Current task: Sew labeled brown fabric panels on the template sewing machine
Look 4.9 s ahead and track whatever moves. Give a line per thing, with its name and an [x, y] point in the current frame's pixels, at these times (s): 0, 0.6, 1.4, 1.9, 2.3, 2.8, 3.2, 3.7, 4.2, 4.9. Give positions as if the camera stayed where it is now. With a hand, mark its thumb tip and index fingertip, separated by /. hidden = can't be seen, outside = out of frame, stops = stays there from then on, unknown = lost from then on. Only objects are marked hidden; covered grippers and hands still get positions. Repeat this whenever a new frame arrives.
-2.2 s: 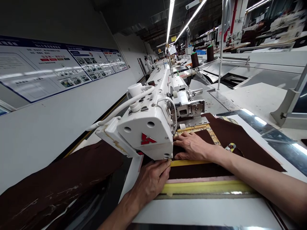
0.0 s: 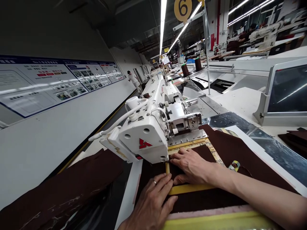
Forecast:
brown fabric panel with white label: [206, 157] [208, 164] [193, 180] [195, 178] [195, 180] [195, 180] [195, 179] [195, 188] [195, 189] [195, 179]
yellow-handled thread snips: [234, 167] [234, 167] [234, 167] [234, 167] [234, 167] [234, 167] [234, 167] [234, 167] [234, 167] [229, 189]
left hand: [172, 196]/[177, 181] [175, 204]/[181, 198] [180, 192]/[176, 171] [181, 192]/[174, 169] [180, 191]/[174, 170] [181, 190]/[175, 169] [184, 191]/[175, 170] [191, 207]/[185, 178] [183, 215]/[185, 200] [180, 184]/[175, 168]
right hand: [174, 184]/[171, 164] [175, 193]/[174, 176] [186, 164]/[188, 161] [192, 159]/[191, 163] [184, 160]/[191, 164] [186, 159]/[193, 162] [188, 156]/[192, 160] [182, 168]/[185, 171] [178, 168]/[173, 165] [236, 187]/[221, 172]

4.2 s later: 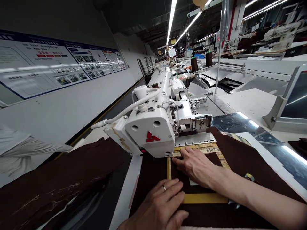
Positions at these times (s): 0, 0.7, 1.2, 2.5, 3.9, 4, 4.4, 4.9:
brown fabric panel with white label: [198, 187] [198, 177] [198, 177] [193, 184] [195, 184] stops
yellow-handled thread snips: [244, 188] [237, 192] [233, 175] [176, 157] [177, 158] [177, 158] [176, 156] [178, 157]
left hand: [185, 211]/[188, 196] [182, 180]/[178, 164] [185, 191]/[180, 174] [181, 190]/[179, 175] stops
right hand: [181, 163]/[175, 161] [242, 189]/[227, 173] [233, 179]/[221, 171] [181, 161]/[181, 163] [180, 159]/[182, 161] [180, 159]/[182, 161] [182, 159]/[183, 162] [184, 159]/[184, 161]

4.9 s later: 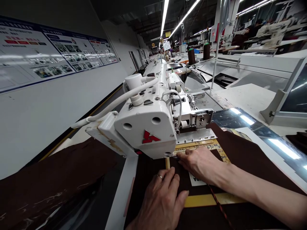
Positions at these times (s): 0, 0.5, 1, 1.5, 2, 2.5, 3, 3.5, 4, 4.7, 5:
brown fabric panel with white label: [199, 184] [198, 182] [199, 176] [199, 176] [201, 177] [201, 177] [200, 178] [197, 178] [192, 179] [186, 181] [183, 182]
yellow-handled thread snips: [179, 158] [183, 160] outside outside stops
left hand: [183, 191]/[181, 176] [187, 191]/[183, 173] [182, 179]/[176, 161] [183, 177]/[182, 162] [206, 207]/[191, 169] [210, 213]/[192, 170] [207, 211]/[191, 170] [207, 214]/[191, 170] [209, 213]/[193, 167] [200, 206]/[188, 166] [198, 204]/[186, 166]
right hand: [183, 159]/[184, 160] [186, 158]/[186, 159] [230, 222]/[226, 214] [205, 167]/[202, 155] [206, 168]/[202, 157] [206, 169]/[202, 157] [206, 168]/[202, 158] [203, 168]/[199, 159] [198, 170]/[193, 161] [189, 172]/[184, 163] [188, 171]/[185, 166]

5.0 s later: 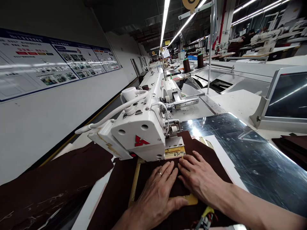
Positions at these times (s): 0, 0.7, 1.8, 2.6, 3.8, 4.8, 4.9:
brown fabric panel with white label: [175, 183] [158, 184] [148, 187] [143, 192] [141, 191] [138, 188] [138, 188]
left hand: [187, 204]/[179, 169] [179, 199]/[173, 168] [164, 192]/[168, 171] [156, 191]/[163, 185] [154, 187]/[160, 182] [154, 186]/[157, 190] [155, 187]/[158, 191]
right hand: [179, 174]/[177, 168] [181, 175]/[178, 176] [182, 180]/[176, 176] [169, 188]/[170, 190] [168, 190]/[163, 191] [161, 184]/[162, 184] [162, 186]/[162, 186]

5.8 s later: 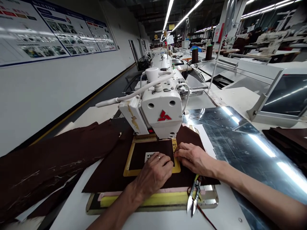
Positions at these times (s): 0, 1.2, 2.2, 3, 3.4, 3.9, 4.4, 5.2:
brown fabric panel with white label: [153, 157] [152, 158] [152, 158] [152, 158] [151, 158] [152, 153] [152, 148] [156, 142]
left hand: [171, 166]/[173, 168] [166, 182]/[171, 166] [168, 159]/[173, 149] [168, 156]/[173, 148] [169, 156]/[174, 148] [165, 164]/[170, 159] [164, 161]/[170, 156] [166, 149]/[171, 143]
right hand: [181, 159]/[177, 161] [183, 167]/[179, 169] [169, 178]/[169, 171] [169, 176]/[171, 172] [170, 175]/[172, 171] [171, 171]/[171, 167] [172, 166]/[169, 159] [177, 162]/[175, 159]

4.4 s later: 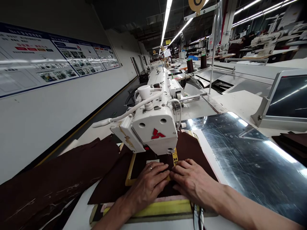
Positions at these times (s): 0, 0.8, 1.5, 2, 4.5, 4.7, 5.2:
brown fabric panel with white label: [153, 165] [156, 158] [158, 155] [158, 156] outside outside outside
left hand: [165, 180]/[172, 173] [168, 166]/[173, 159] [164, 166]/[168, 156] [152, 176]/[155, 164] outside outside outside
right hand: [174, 186]/[171, 178] [180, 181]/[177, 178] [183, 183]/[180, 180] [183, 180]/[183, 181] outside outside outside

